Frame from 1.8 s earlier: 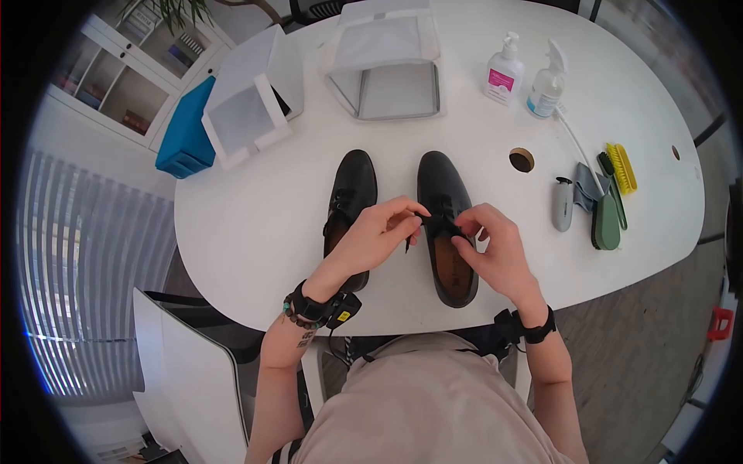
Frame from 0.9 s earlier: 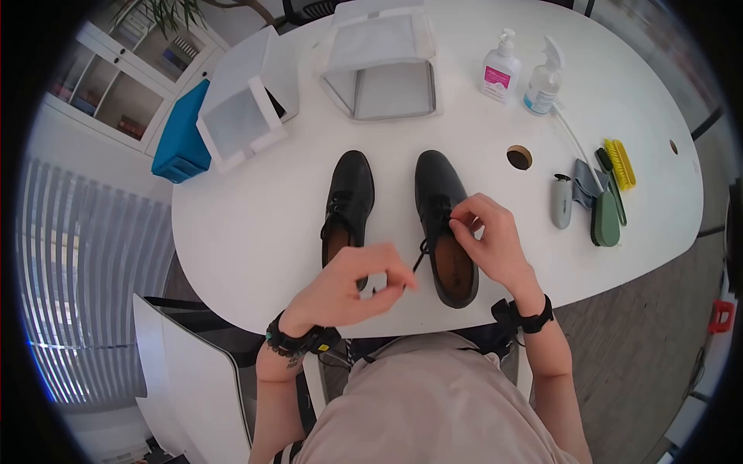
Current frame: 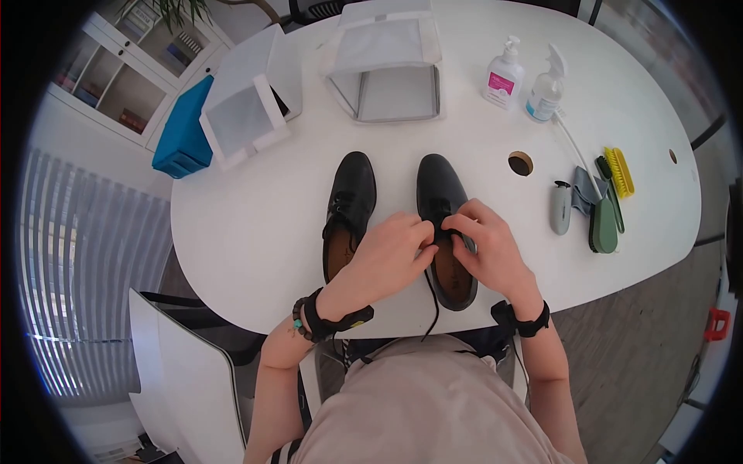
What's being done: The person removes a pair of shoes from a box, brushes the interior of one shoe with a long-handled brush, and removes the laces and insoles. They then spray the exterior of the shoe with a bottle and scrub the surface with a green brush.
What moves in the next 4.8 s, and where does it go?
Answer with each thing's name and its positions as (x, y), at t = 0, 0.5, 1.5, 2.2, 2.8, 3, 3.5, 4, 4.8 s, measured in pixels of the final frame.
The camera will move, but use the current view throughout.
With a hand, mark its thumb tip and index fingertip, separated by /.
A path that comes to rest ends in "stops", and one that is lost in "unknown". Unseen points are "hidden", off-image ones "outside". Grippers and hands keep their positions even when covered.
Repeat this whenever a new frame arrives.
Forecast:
black shoelace: (437, 237) (456, 229) (440, 225) (444, 219) (439, 221) (441, 217) (441, 214) (435, 213) (427, 212)
left hand: (434, 252)/(420, 246) (427, 249)/(441, 241) (430, 227)/(437, 221) (427, 236)/(429, 228) (435, 228)/(433, 209) (432, 220)/(430, 208) (434, 213)/(428, 215) (431, 218)/(433, 209) (414, 216)/(417, 206)
right hand: (459, 238)/(450, 227) (490, 241)/(489, 232) (444, 235)/(458, 223) (461, 220)/(456, 218) (460, 228)/(453, 221) (461, 230)/(455, 220) (452, 226)/(456, 218) (448, 226)/(453, 221) (449, 214)/(454, 217)

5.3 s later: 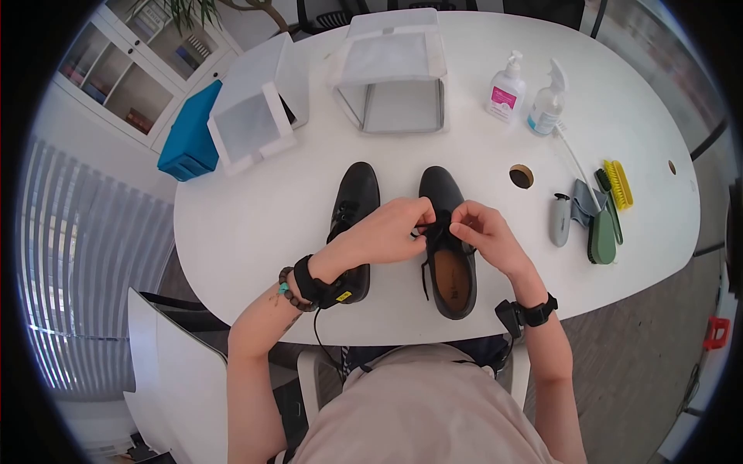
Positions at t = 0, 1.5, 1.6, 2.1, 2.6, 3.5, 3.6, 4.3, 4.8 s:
black shoelace: (430, 229) (437, 217) (439, 217) (440, 217) (450, 221) (456, 218) (456, 220) (444, 214) (460, 187)
left hand: (422, 239)/(424, 225) (428, 226)/(415, 215) (433, 219)/(422, 206) (419, 223)/(411, 218) (445, 226)/(441, 219) (457, 223)/(450, 219) (459, 211)/(457, 210) (460, 193)/(454, 207) (458, 224)/(454, 211)
right hand: (450, 226)/(455, 229) (456, 221)/(458, 218) (457, 221)/(459, 217) (458, 231)/(460, 220) (456, 226)/(462, 213) (459, 216)/(462, 208) (460, 225)/(461, 215) (456, 225)/(455, 221) (464, 198)/(469, 192)

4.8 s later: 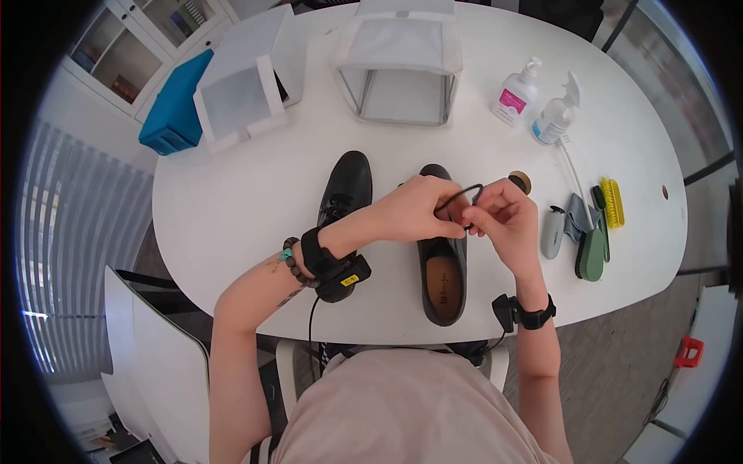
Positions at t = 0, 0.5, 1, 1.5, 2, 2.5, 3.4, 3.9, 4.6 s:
black leather shoe: (441, 246) (445, 244) (441, 245) (444, 245) (444, 245) (439, 246) (444, 248) (452, 253) (454, 255)
black shoelace: (464, 195) (419, 233) (417, 237) (421, 237) (424, 233) (421, 231) (429, 232) (450, 228) (453, 228)
left hand: (458, 234)/(454, 218) (400, 286)/(412, 283) (423, 221)/(421, 217) (433, 225)/(425, 217) (422, 235)/(423, 217) (419, 234)/(420, 221) (421, 235)/(427, 226) (443, 231)/(442, 225) (446, 244)/(451, 225)
right hand: (467, 208)/(473, 202) (454, 237)/(458, 227) (452, 227)/(455, 219) (452, 241)/(453, 230) (458, 240)/(449, 228) (445, 234)/(442, 229) (441, 246)/(455, 242) (451, 242)/(455, 235) (453, 230)/(456, 226)

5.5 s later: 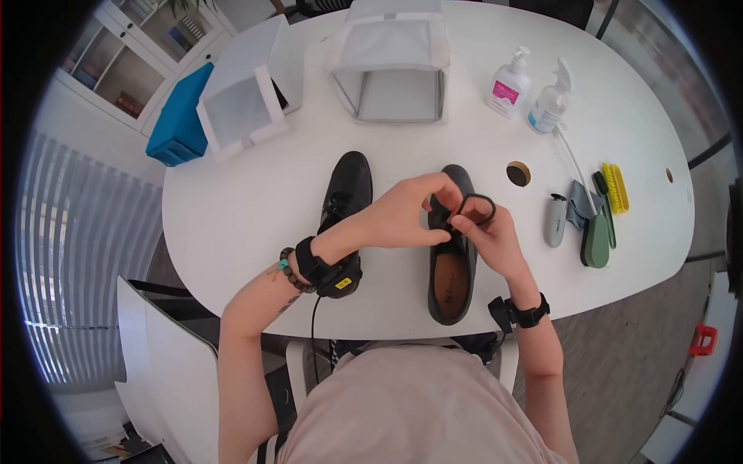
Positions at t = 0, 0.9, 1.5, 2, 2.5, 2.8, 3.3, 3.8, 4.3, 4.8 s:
black shoelace: (467, 202) (462, 250) (461, 226) (461, 226) (455, 215) (451, 208) (449, 201) (440, 215) (429, 219) (436, 218)
left hand: (449, 231)/(458, 202) (441, 242)/(443, 226) (439, 240)/(444, 228) (438, 237)/(440, 230) (451, 222)/(437, 222) (450, 220)/(437, 224) (439, 189)/(448, 217) (436, 217)/(428, 208) (427, 190)/(416, 207) (435, 229)/(423, 226)
right hand: (452, 220)/(457, 220) (466, 268)/(488, 264) (477, 243)/(485, 237) (479, 243)/(484, 238) (476, 245)/(483, 239) stops

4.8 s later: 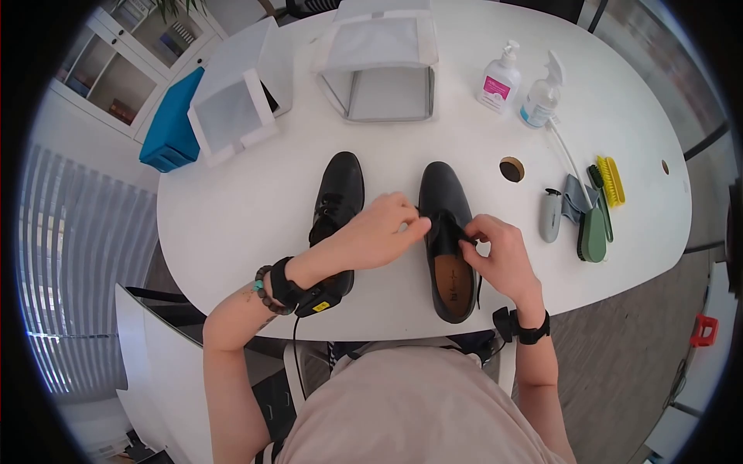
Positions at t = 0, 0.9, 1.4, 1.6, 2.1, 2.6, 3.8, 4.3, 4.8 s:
right hand: (466, 245)/(474, 238) (457, 221)/(451, 210) stops

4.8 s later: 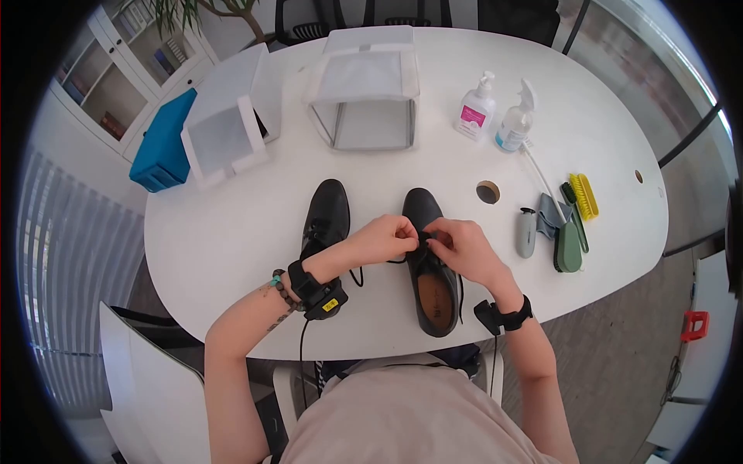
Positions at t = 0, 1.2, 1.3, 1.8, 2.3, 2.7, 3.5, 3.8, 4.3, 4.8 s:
black shoelace: (423, 241) (418, 229) (415, 224) (422, 226) (436, 221) (438, 220) (448, 195) (452, 205) (439, 210) (461, 209)
left hand: (415, 246)/(412, 247) (401, 226)/(405, 222) (407, 228)/(405, 231) (424, 229)/(415, 228) (416, 230)/(419, 214) (421, 235)/(421, 227) (420, 234)/(420, 230) (415, 207)/(420, 202) (413, 247)/(414, 235) (427, 247)/(428, 230)
right hand: (431, 244)/(430, 234) (438, 238)/(440, 235) (440, 237)/(441, 235) (419, 239)/(420, 227) (421, 228)/(421, 221) (428, 224)/(425, 215) (426, 220)/(432, 224) (418, 232)/(419, 226) (416, 225)/(418, 227) (443, 208)/(448, 215)

